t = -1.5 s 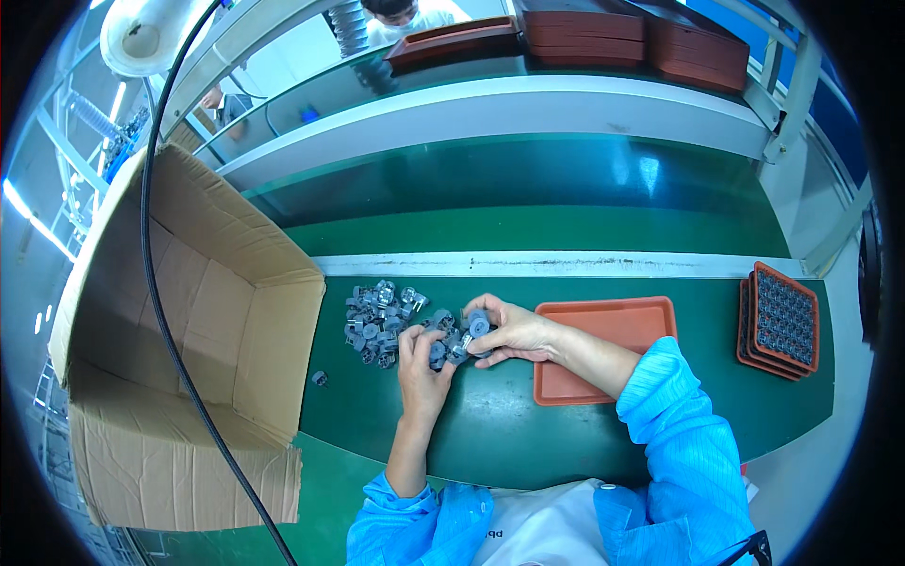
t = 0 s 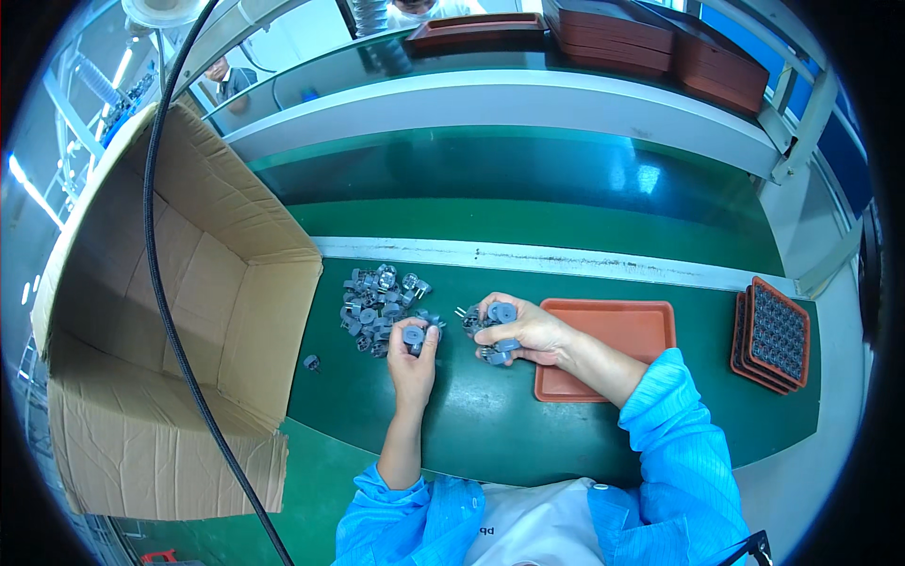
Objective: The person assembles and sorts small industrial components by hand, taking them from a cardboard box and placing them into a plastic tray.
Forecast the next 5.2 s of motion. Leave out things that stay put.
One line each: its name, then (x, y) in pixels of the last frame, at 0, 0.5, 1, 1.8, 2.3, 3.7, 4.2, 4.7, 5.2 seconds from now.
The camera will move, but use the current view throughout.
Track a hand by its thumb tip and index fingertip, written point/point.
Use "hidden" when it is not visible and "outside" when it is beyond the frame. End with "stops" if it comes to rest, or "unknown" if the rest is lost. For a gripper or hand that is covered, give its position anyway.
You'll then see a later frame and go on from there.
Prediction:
handful of grey components: (492, 331) (596, 341) (632, 359) (650, 368) stops
small bunch of grey components: (420, 333) (431, 347) (443, 364) stops
round grey metal component: hidden hidden hidden (561, 350) (560, 349) (552, 333) stops
round grey metal component: hidden hidden hidden (576, 353) (587, 359) (573, 331) stops
round grey metal component: hidden hidden hidden hidden (578, 379) (577, 384) (582, 356) (583, 355) (595, 342)
round grey metal component: hidden hidden hidden hidden hidden (559, 394) (584, 374) (567, 367) (575, 372)
left hand: (437, 330)/(428, 324) (482, 354)/(479, 313) (540, 388)/(555, 333) (558, 359)/(568, 336) (563, 361)/(565, 342) (562, 351)/(552, 304) (565, 345)/(572, 312) (580, 379)/(573, 353) (580, 389)/(585, 362)
right hand: (478, 339)/(481, 317) (592, 374)/(564, 348) (624, 383)/(613, 348) (595, 366)/(598, 351) (586, 364)/(590, 355) (587, 371)/(583, 358) (587, 358)/(580, 346) (589, 357)/(583, 345) (605, 336)/(605, 332)

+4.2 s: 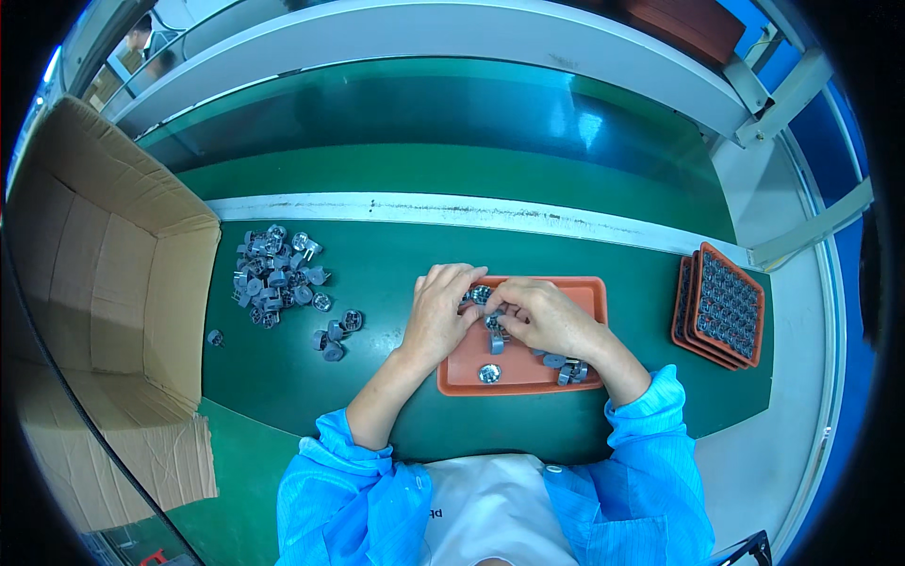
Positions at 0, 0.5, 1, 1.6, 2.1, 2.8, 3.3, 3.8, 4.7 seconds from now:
handful of grey components: (564, 368) (564, 368) (564, 368) (564, 368) (564, 368) (564, 368) (564, 368) (564, 368) (528, 352)
round grey metal component: (495, 321) (495, 321) (508, 307) (502, 298) stops
round grey metal component: (496, 342) (476, 334) (486, 340) (484, 333) (479, 330) (485, 321) (536, 289) (529, 294) (529, 294)
left hand: (477, 307)/(484, 270) (492, 347)/(483, 319) (494, 358)/(497, 329) (488, 348)/(487, 326) (486, 340)/(480, 326) (470, 310)/(481, 302) (511, 354)/(512, 316) (516, 380)/(519, 349) (521, 381)/(527, 358)
right hand: (500, 323)/(492, 309) (502, 323)/(495, 309) (520, 300)/(520, 295) (511, 309)/(518, 299) (506, 308)/(513, 300) (498, 334)/(500, 311) (541, 287)/(548, 283) (559, 320)/(555, 306) (555, 345)/(547, 336)

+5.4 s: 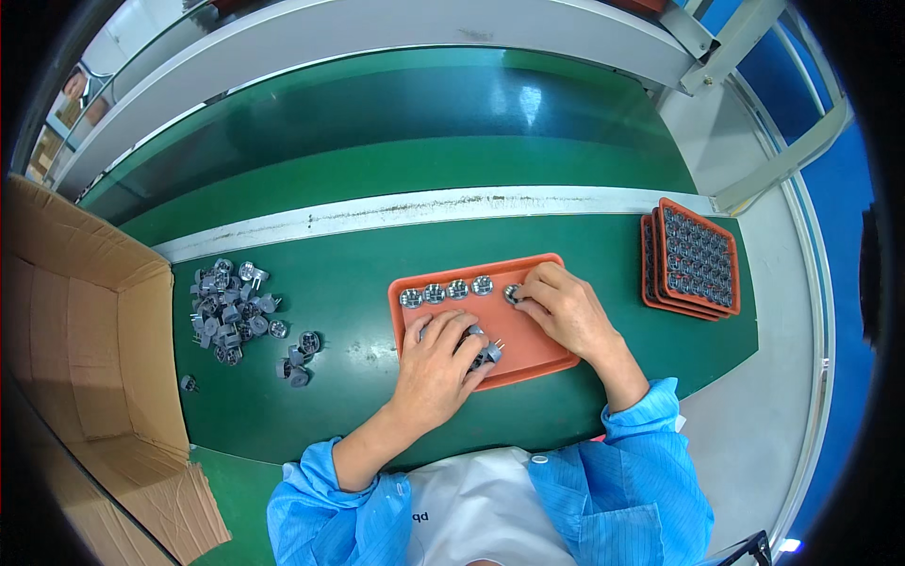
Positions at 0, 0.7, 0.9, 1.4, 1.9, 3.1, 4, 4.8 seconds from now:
handful of grey components: (481, 350) (482, 351) (476, 349) hidden hidden hidden (457, 367) (467, 368)
round grey metal component: (513, 294) (503, 280) stops
round grey metal component: hidden hidden (487, 344) (513, 306) (523, 321) (521, 278) stops
round grey metal component: hidden hidden hidden hidden hidden (522, 318) (544, 275) (544, 275)
left hand: (486, 366)/(483, 344) (484, 359)/(478, 337) (481, 359)/(475, 337) (481, 360)/(474, 340) (486, 361)/(480, 349) (479, 365)/(475, 347) (448, 378)/(448, 350) (451, 367)/(453, 343)
right hand: (523, 306)/(524, 293) (517, 291)/(519, 285) (503, 339)/(501, 320) (534, 310)/(530, 298) (528, 335)/(522, 318) (527, 315)/(525, 313) (489, 354)/(480, 340) (488, 373)/(472, 340)

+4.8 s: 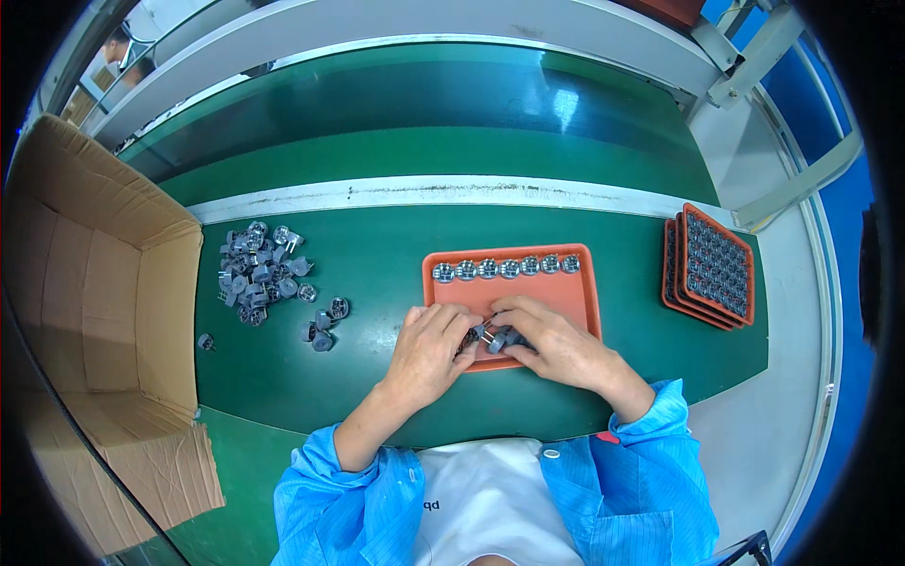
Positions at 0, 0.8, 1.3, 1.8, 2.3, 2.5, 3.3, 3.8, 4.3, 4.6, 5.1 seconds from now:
round grey metal component: hidden (459, 318) (445, 306) (449, 307) (446, 298) (445, 290) (447, 293) (443, 293) stops
round grey metal component: hidden (486, 312) (489, 307) (471, 297) (471, 296) (466, 291) stops
round grey metal component: hidden hidden (449, 347) (449, 347) (449, 347) (449, 347) (495, 290) (490, 289) stops
left hand: (472, 346)/(477, 322) (464, 329)/(457, 312) (452, 323)/(435, 306) (454, 322)/(444, 309) (449, 309)/(440, 308) (453, 302)/(441, 302) (463, 313)/(452, 291) (493, 328)/(504, 300) (523, 346)/(529, 319) (511, 340)/(514, 323) (499, 339)/(505, 327)
right hand: (508, 354)/(496, 319) (492, 314)/(488, 301) (503, 316)/(506, 305) (482, 309)/(481, 301) (485, 307)/(481, 299) (482, 305)/(477, 296) (504, 289)/(496, 279) (552, 292)/(555, 272) (529, 296)/(519, 283) (522, 316)/(517, 305) (518, 289)/(525, 285)

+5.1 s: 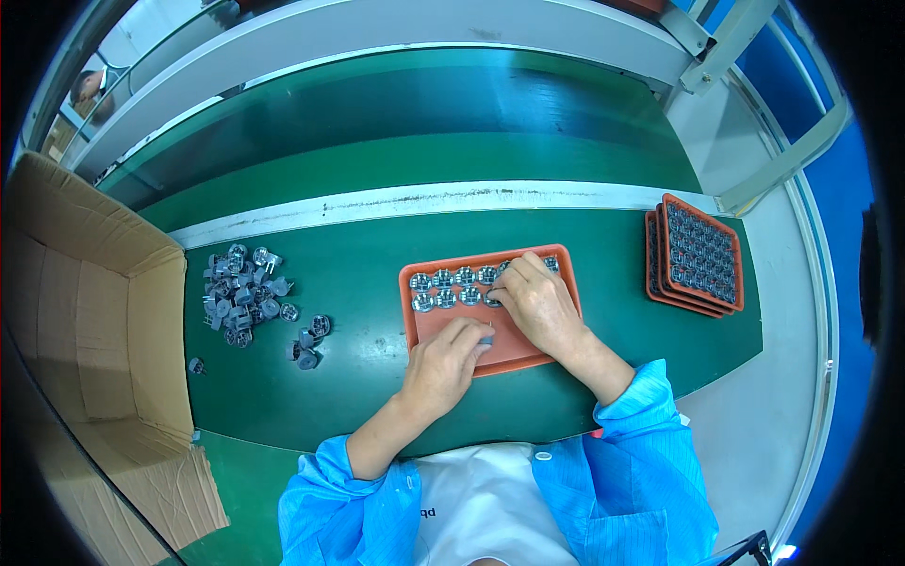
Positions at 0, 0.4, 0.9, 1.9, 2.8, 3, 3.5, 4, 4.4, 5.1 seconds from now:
small bunch of grey components: (308, 342) (308, 342) (308, 342) (308, 342) (308, 342) (308, 342) (308, 342) (308, 342) (333, 337) (355, 387)
round grey metal component: (485, 340) (482, 334) (521, 289) (510, 289) stops
round grey metal component: hidden hidden hidden (510, 350) (530, 286) stops
round grey metal component: hidden hidden hidden hidden (507, 349) (561, 285) (549, 284) stops
round grey metal component: hidden hidden hidden (487, 348) (484, 347) (480, 347) (474, 342) (439, 325) (432, 326) (424, 325)
left hand: (483, 345)/(489, 333) (489, 346)/(482, 325) (494, 350)/(483, 325) (493, 359)/(496, 337) (493, 358)/(491, 336) (492, 358)/(491, 335) (495, 357)/(479, 331) (345, 342)/(301, 313) (361, 339)/(341, 317) (394, 381)/(367, 351)
right hand: (500, 293)/(507, 289) (488, 337)/(488, 318) (529, 281)/(531, 280) (511, 340)/(514, 335) (516, 344)/(519, 334) (566, 281)/(571, 279) (496, 342)/(504, 330) (448, 320)/(453, 318) (442, 321)/(443, 314) (448, 351)/(446, 345)

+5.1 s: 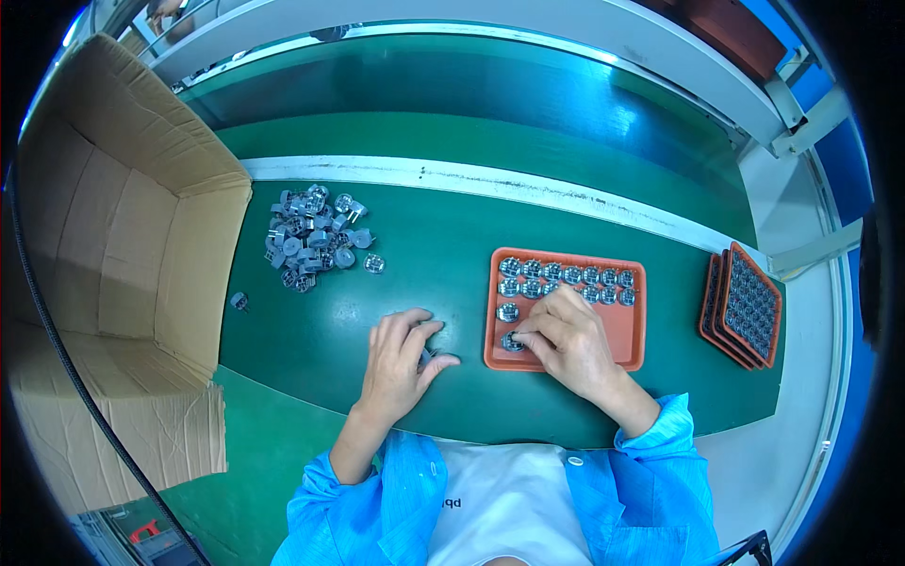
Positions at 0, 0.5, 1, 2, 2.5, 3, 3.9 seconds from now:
small bunch of grey components: (426, 357) (432, 360) (484, 391) (461, 371) (497, 380) hidden hidden
round grey metal component: hidden hidden hidden hidden (510, 380) (531, 308) (531, 307)
round grey metal component: hidden hidden hidden hidden hidden (485, 356) (532, 330)
left hand: (456, 359)/(440, 322) (454, 355)/(436, 322) (503, 409)/(500, 358) (477, 390)/(475, 353) (496, 392)/(503, 351) (493, 371)/(481, 336) (385, 204)/(344, 168)
right hand: (522, 340)/(523, 333) (510, 339)/(516, 325) (501, 405)/(496, 388) (517, 351)/(526, 342) (512, 370)/(517, 359) (535, 308)/(542, 298) (546, 328)/(549, 320)

